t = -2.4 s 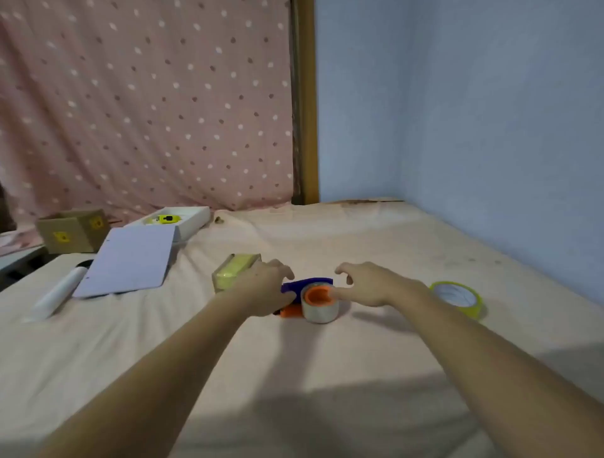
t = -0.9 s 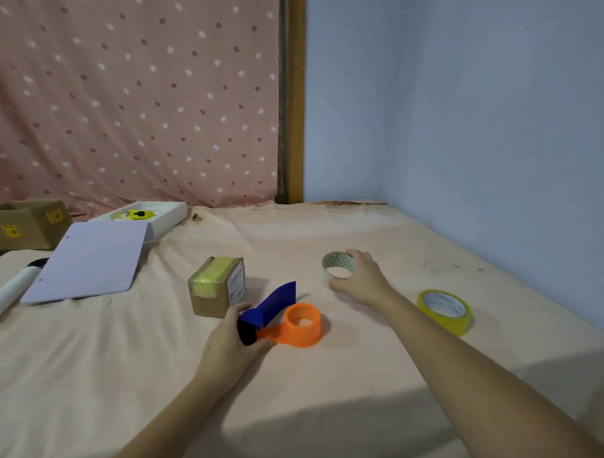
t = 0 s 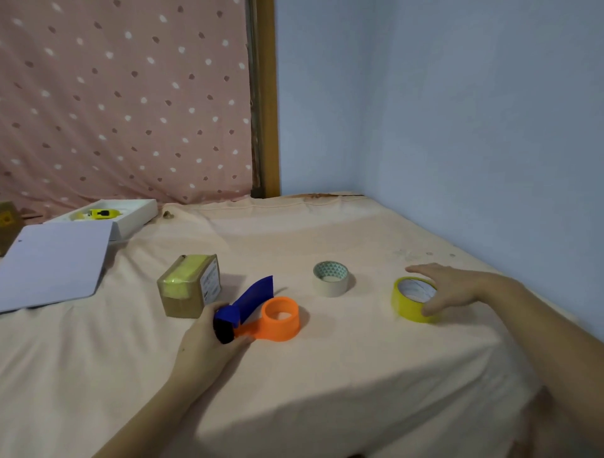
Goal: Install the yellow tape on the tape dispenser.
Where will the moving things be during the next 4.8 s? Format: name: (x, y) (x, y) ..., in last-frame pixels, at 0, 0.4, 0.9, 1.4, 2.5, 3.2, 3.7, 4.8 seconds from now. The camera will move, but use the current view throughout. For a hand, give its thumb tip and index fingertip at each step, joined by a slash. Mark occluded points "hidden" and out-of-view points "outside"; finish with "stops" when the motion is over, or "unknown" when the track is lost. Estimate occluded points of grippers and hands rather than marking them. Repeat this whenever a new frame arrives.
yellow tape roll: (416, 299) (408, 290) (301, 287) (277, 316) (277, 318) (278, 330) (282, 330) (283, 330)
left hand: (252, 339)/(230, 308) (252, 339)/(226, 304) (255, 336)/(228, 305) (255, 341)/(227, 305) (243, 336)/(247, 333) (248, 334)/(243, 343) (242, 338)/(225, 334) (242, 331)/(226, 310)
right hand: (424, 314)/(408, 271) (411, 316)/(401, 264) (304, 312)/(292, 250) (280, 338)/(271, 282) (274, 342)/(274, 294) (243, 339)/(245, 314) (249, 319)/(250, 321) (247, 317)/(246, 321)

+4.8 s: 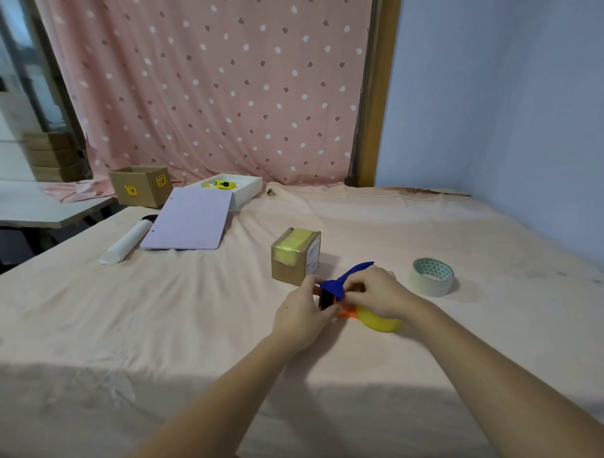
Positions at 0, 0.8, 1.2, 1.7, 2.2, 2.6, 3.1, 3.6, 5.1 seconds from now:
yellow tape roll: (379, 314) (378, 313) (378, 313) (377, 313) (377, 313) (378, 313) (381, 313) (385, 310) (391, 310)
blue and orange tape dispenser: (350, 295) (350, 293) (351, 293) (350, 293) (350, 293) (352, 293) (354, 293) (355, 293) (368, 301)
left hand: (341, 305)/(327, 283) (337, 296)/(331, 286) (333, 299)/(332, 284) (334, 302)/(329, 279) (335, 297)/(330, 283) (323, 299)/(328, 289) (335, 307)/(323, 296) (343, 303)/(322, 291) (324, 299)/(311, 300)
right hand: (345, 294)/(343, 297) (342, 296)/(343, 301) (346, 308)/(343, 297) (347, 302)/(348, 304) (347, 299)/(349, 305) (350, 310)/(347, 300) (349, 308)/(352, 304) (348, 305)/(350, 301) (379, 303)/(381, 279)

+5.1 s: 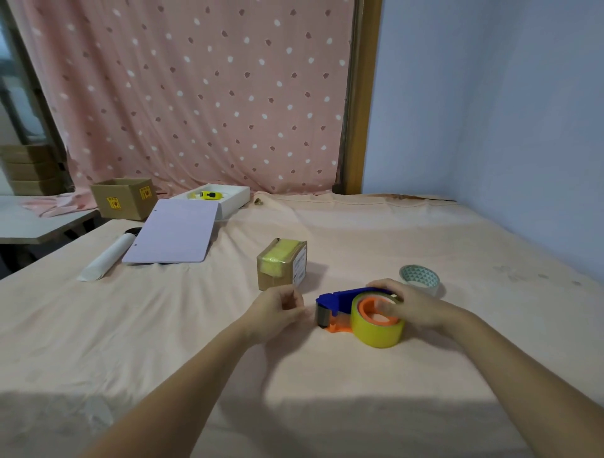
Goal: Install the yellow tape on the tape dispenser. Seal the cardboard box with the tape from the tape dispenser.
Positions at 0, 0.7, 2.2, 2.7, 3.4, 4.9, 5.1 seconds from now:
yellow tape roll: (377, 319) (380, 324) (289, 203) (283, 202) (283, 207) (394, 259) (394, 267)
blue and orange tape dispenser: (355, 311) (358, 305) (273, 213) (269, 215) (270, 220) (373, 252) (373, 259)
small cardboard box with label: (282, 264) (282, 264) (282, 264) (282, 264) (280, 266) (295, 290) (296, 290)
left hand: (311, 311)/(297, 312) (301, 321)/(308, 306) (262, 261)/(263, 263) (271, 266)/(273, 270) (285, 266)/(244, 255) (284, 314)/(284, 277) (285, 314)/(288, 275)
right hand: (366, 313)/(367, 289) (383, 315)/(389, 293) (268, 208)/(270, 193) (261, 213)/(261, 199) (261, 218)/(260, 203) (374, 238)/(379, 241) (369, 246)/(377, 248)

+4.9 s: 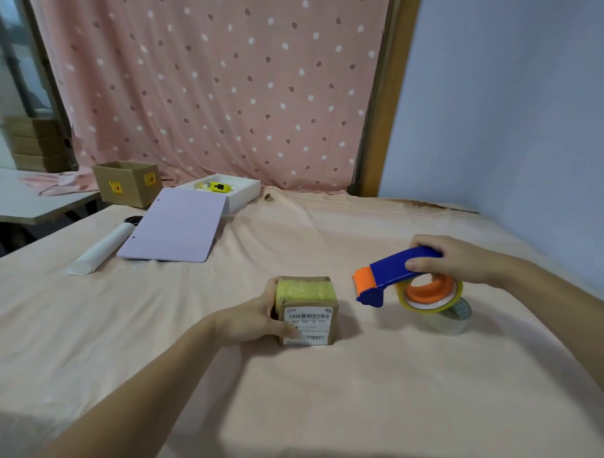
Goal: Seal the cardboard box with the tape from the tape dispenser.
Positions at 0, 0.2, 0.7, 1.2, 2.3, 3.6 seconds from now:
yellow tape roll: (429, 289) (428, 298) (431, 300) (435, 309) (449, 311) (419, 331)
blue and orange tape dispenser: (404, 278) (403, 286) (404, 287) (409, 295) (426, 297) (402, 313)
small cardboard box with label: (307, 311) (308, 311) (327, 310) (322, 309) (321, 309) (327, 308)
left hand: (292, 336)/(295, 291) (293, 337)/(299, 290) (355, 317)/(345, 259) (345, 332)/(340, 279) (332, 336)/(346, 287) (336, 307)/(324, 297)
right hand: (405, 261)/(409, 262) (399, 269)/(406, 270) (396, 270)/(405, 268) (403, 275)/(405, 272) (434, 268)/(428, 267) (350, 305)/(339, 309)

